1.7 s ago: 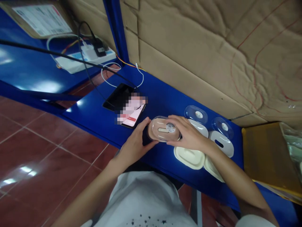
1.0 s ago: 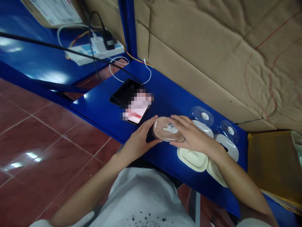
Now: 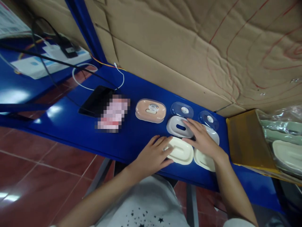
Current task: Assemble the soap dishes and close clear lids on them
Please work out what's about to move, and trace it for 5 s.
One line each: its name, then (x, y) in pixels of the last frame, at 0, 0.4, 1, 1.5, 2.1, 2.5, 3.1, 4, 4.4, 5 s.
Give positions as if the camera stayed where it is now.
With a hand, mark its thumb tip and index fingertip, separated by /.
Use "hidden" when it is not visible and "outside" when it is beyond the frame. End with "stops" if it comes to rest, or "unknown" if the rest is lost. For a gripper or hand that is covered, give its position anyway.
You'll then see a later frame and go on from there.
grey slotted soap dish insert: (180, 127) (186, 130) (173, 142) (170, 143) (171, 141) (171, 143) (168, 138) (169, 138) (169, 137) (176, 127)
clear oval lid with sticker: (182, 110) (182, 110) (182, 110) (182, 110) (182, 110) (183, 121) (168, 136) (169, 136) (169, 136) (176, 126)
cream oval soap dish base: (179, 151) (172, 149) hidden hidden hidden hidden hidden hidden hidden hidden
left hand: (171, 160)/(174, 149) (163, 157)/(168, 138) (164, 150)/(166, 130) (162, 150)/(167, 133) (163, 151)/(165, 136) (163, 151)/(166, 137) (163, 148)/(161, 125) (163, 147)/(162, 126) (163, 147)/(162, 126) (161, 144)/(161, 125)
right hand: (183, 139)/(183, 121) (184, 142)/(187, 124) (174, 153)/(172, 134) (172, 152)/(171, 133) (185, 130)/(186, 117) (184, 131)/(187, 117) (173, 150)/(171, 133) (176, 149)/(174, 131) (174, 148)/(171, 132) (181, 137)/(180, 123)

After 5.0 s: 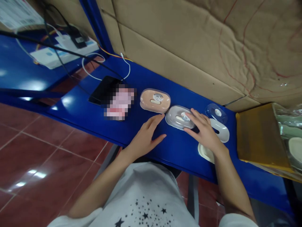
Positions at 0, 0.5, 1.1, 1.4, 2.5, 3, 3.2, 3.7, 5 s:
grey slotted soap dish insert: (180, 119) (189, 112) stops
grey slotted soap dish insert: (218, 131) (218, 131) (215, 130) (201, 137) (185, 133) (187, 136) (187, 136) (189, 137) (219, 132)
clear oval lid with sticker: (181, 117) (183, 109) stops
clear oval lid with sticker: (217, 113) (217, 113) (217, 113) (217, 113) (217, 113) (215, 118) (212, 125) (189, 135) (220, 131)
cream oval soap dish base: (209, 152) (209, 152) (202, 145) (195, 142) hidden hidden hidden hidden hidden
left hand: (165, 134)/(165, 115) (164, 137)/(170, 126) (189, 156)/(192, 150) (185, 148)/(189, 141) (173, 141)/(179, 131) (172, 142)/(179, 130) (173, 142)/(179, 127) (174, 144)/(178, 122) (164, 117)/(171, 106)
right hand: (185, 129)/(184, 114) (216, 132)/(216, 117) (213, 140)/(219, 126) (201, 149)/(207, 131) (189, 145)/(187, 130) (210, 127)/(218, 114) (211, 132)/(215, 119) (190, 150)/(193, 131) (216, 140)/(219, 127)

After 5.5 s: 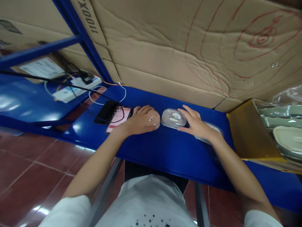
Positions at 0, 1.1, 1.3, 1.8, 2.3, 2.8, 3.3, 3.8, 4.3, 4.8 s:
peach slotted soap dish insert: (148, 120) (148, 120) (148, 120) (148, 120) (147, 125) (148, 121) (155, 119) (153, 107) (152, 114) (152, 114)
grey slotted soap dish insert: (174, 119) (174, 119) (174, 119) (174, 119) (174, 119) (172, 123) (171, 136) (179, 122) (176, 120) (177, 120)
clear oval lid with sticker: (148, 118) (153, 100) stops
clear oval lid with sticker: (174, 117) (177, 107) stops
clear oval lid with sticker: (211, 130) (211, 130) (211, 130) (210, 119) (200, 115) (203, 117) stops
left hand: (155, 127)/(157, 115) (161, 107)/(161, 98) (158, 109)/(159, 101) (149, 127)/(152, 115) (147, 136)/(150, 125) (149, 129)/(150, 121) (159, 125)/(159, 119) (155, 116)/(157, 107) (155, 123)/(156, 115) (146, 143)/(152, 136)
right hand: (178, 129)/(177, 111) (188, 114)/(185, 104) (201, 133)/(199, 115) (208, 130)/(209, 112) (197, 120)/(196, 110) (173, 134)/(170, 126) (175, 147)/(169, 139) (180, 132)/(177, 123) (177, 128)/(173, 121) (176, 148)/(170, 140)

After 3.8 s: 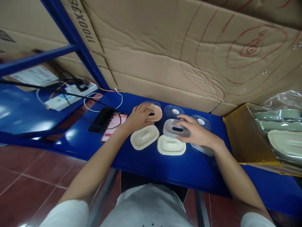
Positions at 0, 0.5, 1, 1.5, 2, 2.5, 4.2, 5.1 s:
peach slotted soap dish insert: (150, 113) (149, 120) stops
grey slotted soap dish insert: (204, 146) (204, 146) (204, 146) (206, 143) (207, 150) (209, 141) (198, 131) (198, 131)
cream oval soap dish base: hidden hidden hidden hidden hidden (206, 161) (199, 152) (199, 152)
left hand: (153, 122)/(154, 113) (153, 129)/(153, 121) (143, 150)/(150, 143) (168, 158)/(173, 144) (171, 162)/(177, 153) (197, 178)/(203, 170) unknown
right hand: (178, 138)/(175, 128) (175, 134)/(171, 127) (174, 155)/(168, 147) (197, 150)/(191, 131) (208, 163)/(204, 150) (210, 152)/(208, 135) (207, 124)/(202, 120) (166, 133)/(161, 122)

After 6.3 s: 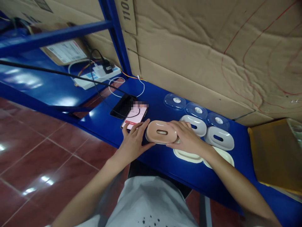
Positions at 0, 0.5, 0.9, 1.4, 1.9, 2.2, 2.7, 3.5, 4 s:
peach slotted soap dish insert: (162, 132) (163, 134) (163, 134) (163, 133) (163, 133) (164, 131) (163, 110) stops
grey slotted soap dish insert: (193, 126) (193, 126) (193, 126) (193, 126) (193, 126) (193, 126) (193, 126) (193, 124) (181, 140)
clear oval lid with sticker: (175, 102) (175, 102) (174, 101) (168, 114) (163, 132) (164, 130) (164, 108) stops
cream oval soap dish base: (189, 152) (189, 152) (189, 152) (189, 152) (189, 152) (189, 152) (189, 152) (180, 143) hidden
left hand: (153, 139)/(149, 120) (157, 142)/(156, 129) (157, 143)/(155, 128) (157, 143)/(152, 124) (157, 143)/(151, 124) (156, 141)/(152, 125) (159, 146)/(163, 139) (169, 149)/(177, 138) (170, 146)/(175, 129)
right hand: (167, 144)/(164, 123) (169, 137)/(166, 120) (174, 111)/(175, 100) (171, 126)/(171, 110) (167, 144)/(161, 129) (167, 140)/(163, 127) (175, 119)/(174, 104) (192, 134)/(192, 117) (184, 153)/(179, 132)

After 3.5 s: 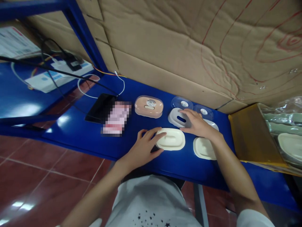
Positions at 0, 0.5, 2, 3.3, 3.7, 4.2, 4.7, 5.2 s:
grey slotted soap dish insert: (181, 118) (170, 136) (171, 140) (180, 122) (178, 113) stops
grey slotted soap dish insert: (209, 127) (209, 127) (209, 127) (209, 127) (209, 127) (209, 127) (203, 132) (181, 143)
clear oval lid with sticker: (182, 104) (182, 104) (181, 110) (180, 120) (179, 112) stops
cream oval soap dish base: (207, 148) (207, 148) (207, 148) (207, 148) (207, 148) (183, 148) (179, 144) hidden
left hand: (160, 147)/(166, 135) (160, 144)/(163, 126) (162, 147)/(164, 131) (160, 144)/(164, 131) (160, 145)/(165, 139) (176, 158)/(182, 149) (168, 154)/(173, 140) (168, 152)/(172, 134)
right hand: (181, 128)/(179, 111) (174, 148)/(167, 128) (178, 120)/(182, 104) (183, 132)/(179, 119) (199, 131)/(195, 119) (194, 159)/(191, 143) (202, 143)/(207, 127) (184, 157)/(185, 134)

